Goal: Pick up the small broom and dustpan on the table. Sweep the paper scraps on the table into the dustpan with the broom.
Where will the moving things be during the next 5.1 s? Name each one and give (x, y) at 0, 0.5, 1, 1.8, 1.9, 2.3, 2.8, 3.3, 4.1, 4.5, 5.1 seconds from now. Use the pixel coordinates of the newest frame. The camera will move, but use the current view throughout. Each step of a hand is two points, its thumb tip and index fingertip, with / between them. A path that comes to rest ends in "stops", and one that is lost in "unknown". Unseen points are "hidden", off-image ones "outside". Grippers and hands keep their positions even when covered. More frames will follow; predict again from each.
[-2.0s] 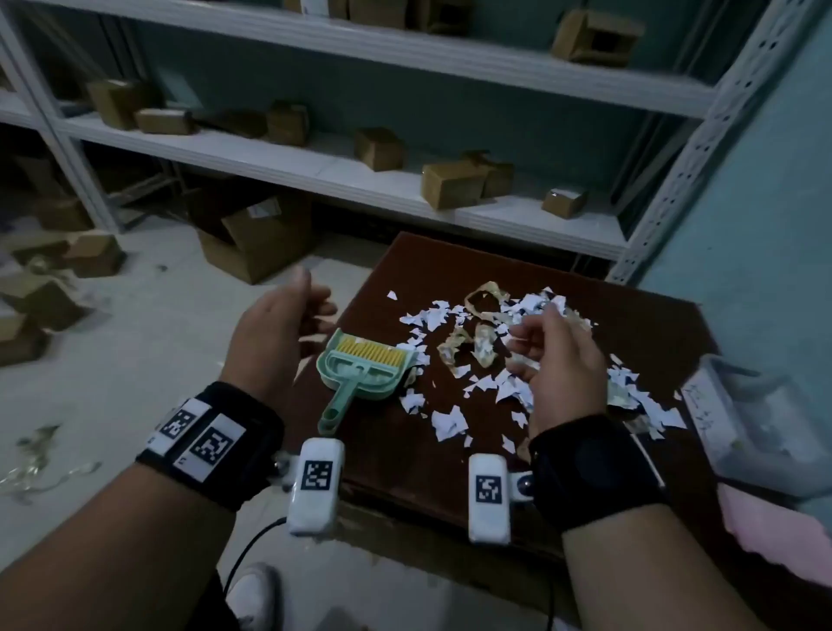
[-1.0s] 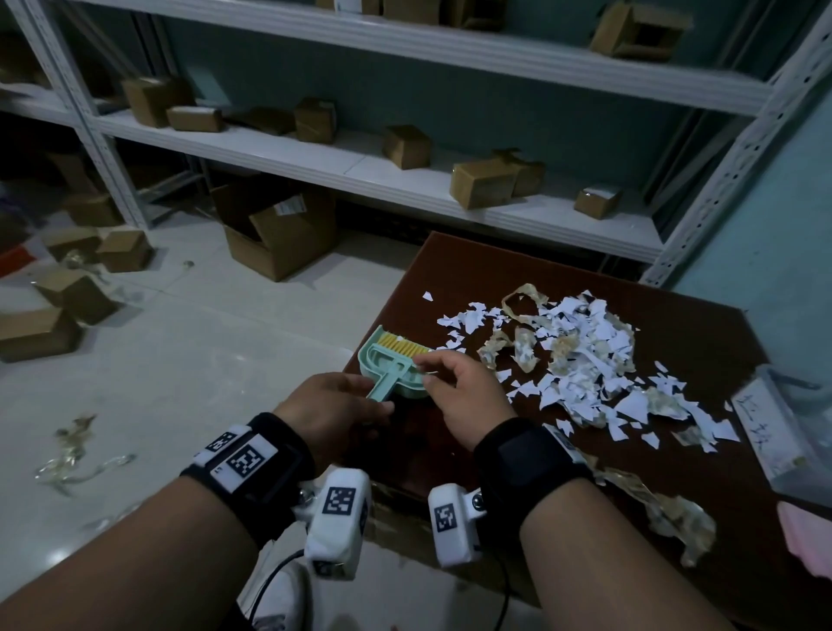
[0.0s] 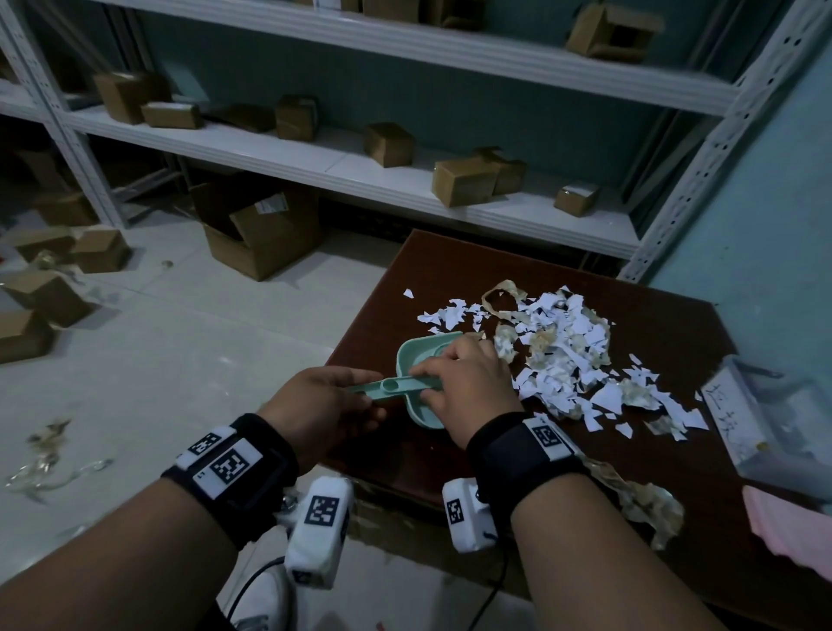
small green dustpan: (421, 375) (400, 360) (364, 384) (372, 389) (379, 390) (413, 396) (411, 397) (422, 409) (413, 410) (415, 417) (445, 422)
small green broom with yellow bristles: (442, 349) (520, 342) (534, 360) (504, 389) (519, 396) (624, 421) (578, 424) (521, 411) (557, 423) (479, 402) (667, 440)
pile of paper scraps: (559, 350) (559, 350) (559, 350) (559, 336) (564, 339) (578, 359) (575, 351) (566, 339) (573, 353) stops
left hand: (361, 406)/(381, 387) (320, 349)/(336, 352) (326, 340)/(313, 360) (338, 347)/(324, 361) (345, 346)/(331, 362) (383, 354)/(365, 369) (383, 352)/(368, 367) (391, 373)/(373, 384) (385, 371)/(366, 386) (392, 384)/(374, 399) (412, 379)/(397, 397)
right hand: (416, 387)/(409, 363) (557, 321)/(556, 318) (563, 332)/(556, 335) (540, 359)/(535, 364) (555, 361)/(548, 365) (642, 358)/(642, 374) (588, 370)/(593, 387) (544, 362)/(544, 377) (567, 359)/(573, 379) (506, 356)/(501, 366) (693, 377)/(691, 389)

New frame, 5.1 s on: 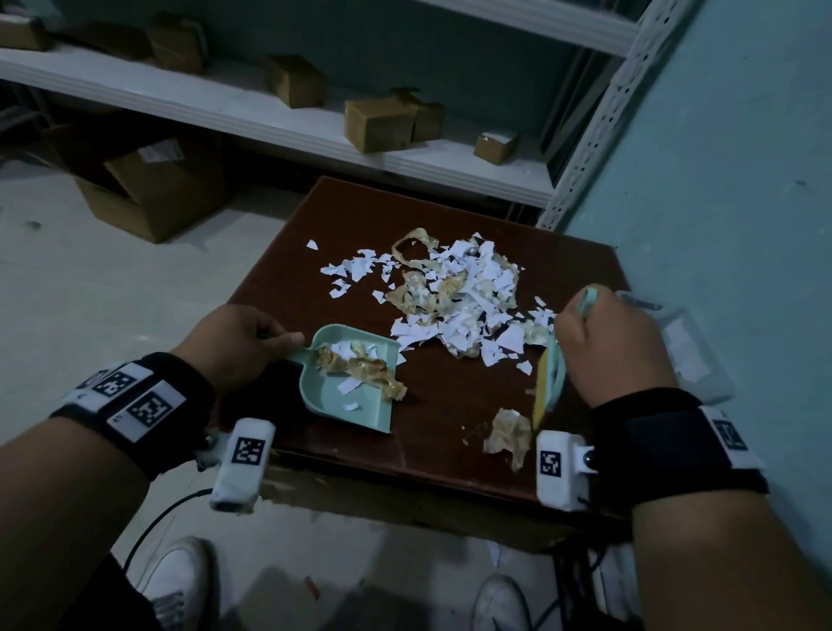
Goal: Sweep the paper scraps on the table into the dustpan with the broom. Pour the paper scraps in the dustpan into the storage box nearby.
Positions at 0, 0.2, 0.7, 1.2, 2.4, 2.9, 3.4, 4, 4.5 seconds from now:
small green dustpan: (348, 376) (362, 383) (379, 395) (358, 358) (374, 342) (367, 347) (386, 341) (472, 323) (615, 295)
small green broom with yellow bristles: (551, 371) (568, 406) (457, 384) (522, 315) (437, 303) (431, 298) (445, 313) (596, 304) (729, 300)
pile of paper scraps: (455, 297) (455, 297) (455, 297) (459, 291) (402, 293) (402, 293) (405, 287) (570, 328) (570, 328)
left hand: (305, 333)/(289, 353) (322, 341)/(305, 358) (342, 355)/(323, 371) (310, 319)/(295, 343) (327, 309)/(316, 331) (322, 314)/(312, 337) (338, 312)/(330, 334) (419, 298)/(409, 321) (577, 251)/(557, 275)
right hand: (573, 309)/(572, 320) (574, 348)/(582, 359) (469, 329)/(470, 353) (540, 274)/(536, 287) (444, 268)/(442, 284) (426, 290)/(426, 302) (463, 270)/(457, 283) (655, 259)/(638, 270) (804, 269)/(780, 277)

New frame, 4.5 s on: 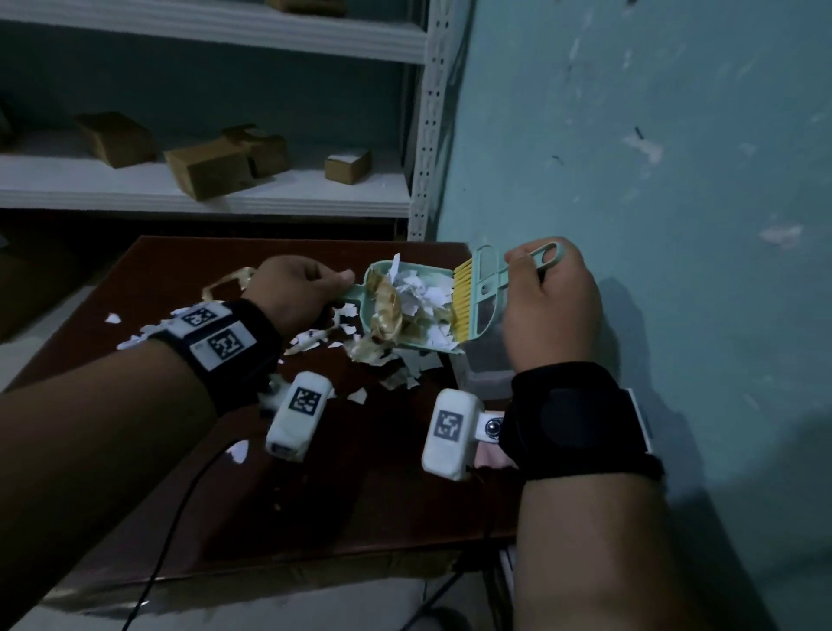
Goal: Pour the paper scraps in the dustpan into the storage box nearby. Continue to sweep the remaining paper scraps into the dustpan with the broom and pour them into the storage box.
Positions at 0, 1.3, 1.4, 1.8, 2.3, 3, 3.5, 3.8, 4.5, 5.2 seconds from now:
small green dustpan: (407, 304) (450, 274) (452, 285) (423, 290) (245, 352) (177, 409) (166, 404) (172, 404) (178, 406) (190, 411)
small green broom with yellow bristles: (481, 291) (518, 297) (510, 300) (513, 292) (396, 326) (397, 325) (305, 351) (360, 305) (301, 331) (332, 349)
pile of paper scraps: (325, 338) (325, 338) (325, 338) (325, 338) (325, 338) (325, 338) (210, 327) (200, 326) (202, 325) (208, 328)
left hand: (353, 269)/(344, 298) (418, 222)/(402, 240) (422, 236)/(408, 251) (386, 238)/(375, 259) (165, 323)/(158, 354) (97, 381)/(86, 414) (87, 377)/(76, 410) (93, 376)/(85, 407) (103, 377)/(96, 407) (114, 382)/(108, 411)
right hand: (528, 247)/(517, 258) (560, 258)/(548, 268) (556, 257)/(544, 266) (573, 253)/(557, 262) (424, 280)/(424, 292) (404, 311)/(407, 319) (309, 331)/(320, 341) (363, 301)/(370, 295) (309, 340)/(313, 328) (346, 341)/(364, 363)

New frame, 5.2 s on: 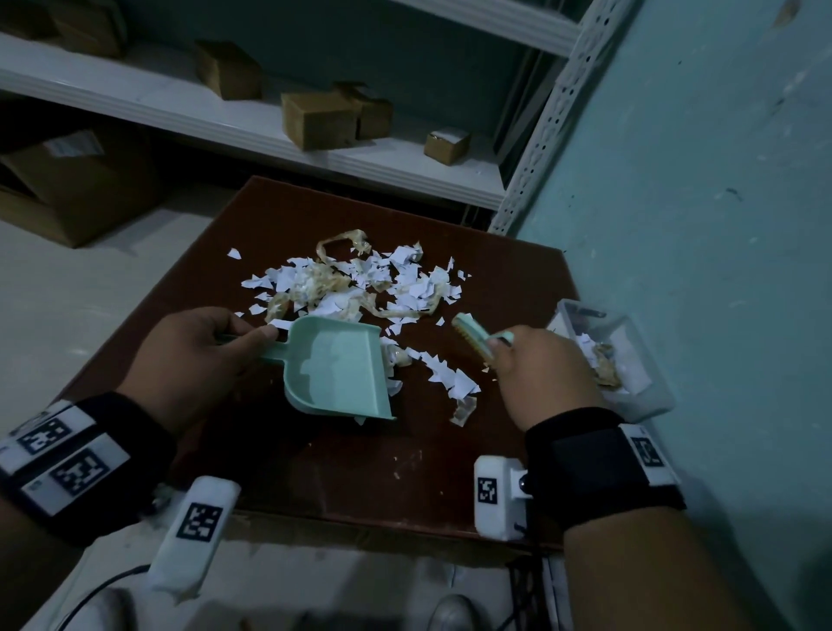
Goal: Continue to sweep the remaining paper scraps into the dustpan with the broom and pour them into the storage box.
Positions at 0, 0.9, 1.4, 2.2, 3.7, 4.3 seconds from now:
small green dustpan: (334, 366) (273, 379) (312, 368) (285, 389) (283, 354) (280, 364)
small green broom with yellow bristles: (474, 336) (434, 364) (411, 320) (447, 392) (326, 318) (385, 314)
pile of paper scraps: (364, 289) (347, 306) (347, 294) (337, 294) (330, 280) (331, 284)
left hand: (275, 323)/(264, 349) (224, 335)/(204, 361) (264, 331)/(249, 354) (240, 339)/(221, 365) (212, 322)/(206, 349) (218, 332)/(208, 361)
right hand: (496, 332)/(501, 356) (447, 305)/(458, 342) (408, 297)/(421, 329) (458, 322)/(474, 358) (335, 309)/(360, 339) (390, 294)/(412, 323)

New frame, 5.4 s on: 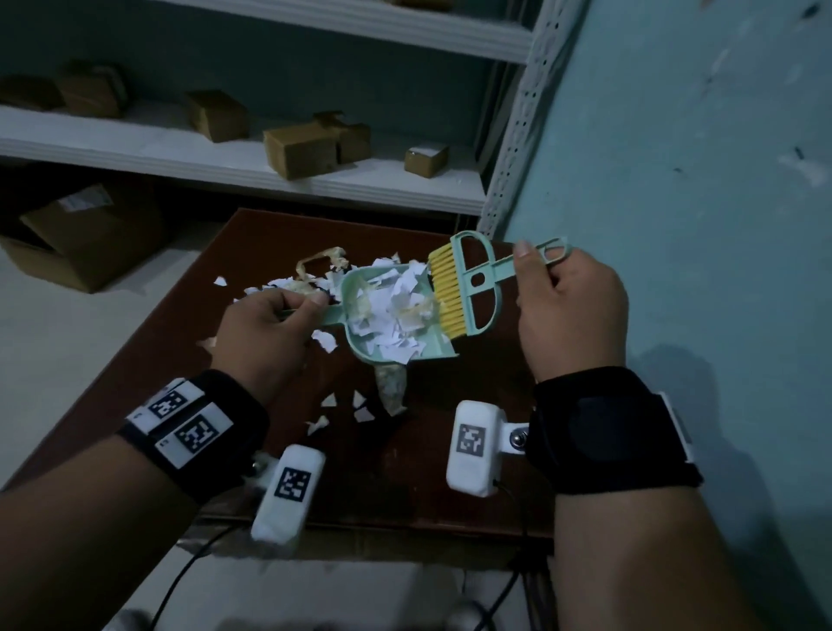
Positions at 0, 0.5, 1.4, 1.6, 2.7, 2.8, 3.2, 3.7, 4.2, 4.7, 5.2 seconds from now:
small green dustpan: (393, 314) (539, 299) (574, 287) (561, 275) (268, 341) (241, 360) (231, 380) (258, 412) (280, 405) (251, 412) (256, 414)
small green broom with yellow bristles: (468, 282) (634, 299) (652, 311) (645, 311) (400, 345) (352, 372) (336, 400) (418, 365) (297, 387) (343, 386) (344, 382)
left hand: (323, 288)/(319, 321) (497, 254)/(483, 279) (573, 230)/(546, 241) (548, 220)/(525, 236) (182, 319)/(182, 357) (154, 337)/(153, 376) (158, 346)/(152, 376) (208, 372)/(187, 397) (225, 377)/(213, 403) (204, 373)/(187, 397) (206, 377)/(190, 401)
right hand: (528, 239)/(518, 288) (700, 259)/(687, 308) (713, 272)/(696, 308) (700, 273)/(686, 310) (437, 275)/(448, 319) (391, 292)/(407, 343) (363, 335)/(370, 374) (421, 305)/(440, 333) (297, 323)/(325, 353) (335, 321)/(355, 350) (345, 311)/(369, 343)

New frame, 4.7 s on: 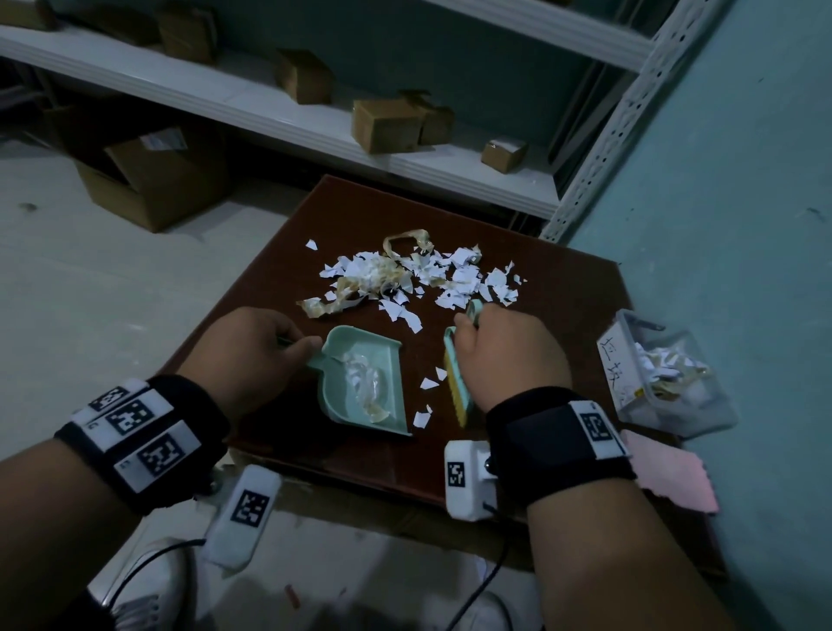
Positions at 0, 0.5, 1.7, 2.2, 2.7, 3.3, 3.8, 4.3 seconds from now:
small green dustpan: (360, 379) (362, 380) (250, 288) (273, 301) (310, 302) (369, 308) (485, 323) (645, 317)
small green broom with yellow bristles: (458, 370) (462, 366) (393, 248) (346, 266) (346, 277) (481, 310) (658, 303) (799, 339)
pile of paper scraps: (408, 277) (408, 277) (391, 291) (380, 304) (375, 297) (442, 275) stops
left hand: (321, 334)/(305, 354) (322, 337)/(305, 357) (185, 247)/(184, 282) (228, 271)/(216, 312) (257, 277)/(254, 306) (311, 280)/(312, 310) (431, 291)/(423, 321) (622, 261)/(604, 284)
right hand: (461, 305)/(474, 337) (475, 298)/(491, 333) (401, 213)/(423, 241) (354, 247)/(376, 271) (356, 237)/(384, 272) (542, 293)/(533, 342) (761, 287)/(735, 333) outside/(829, 375)

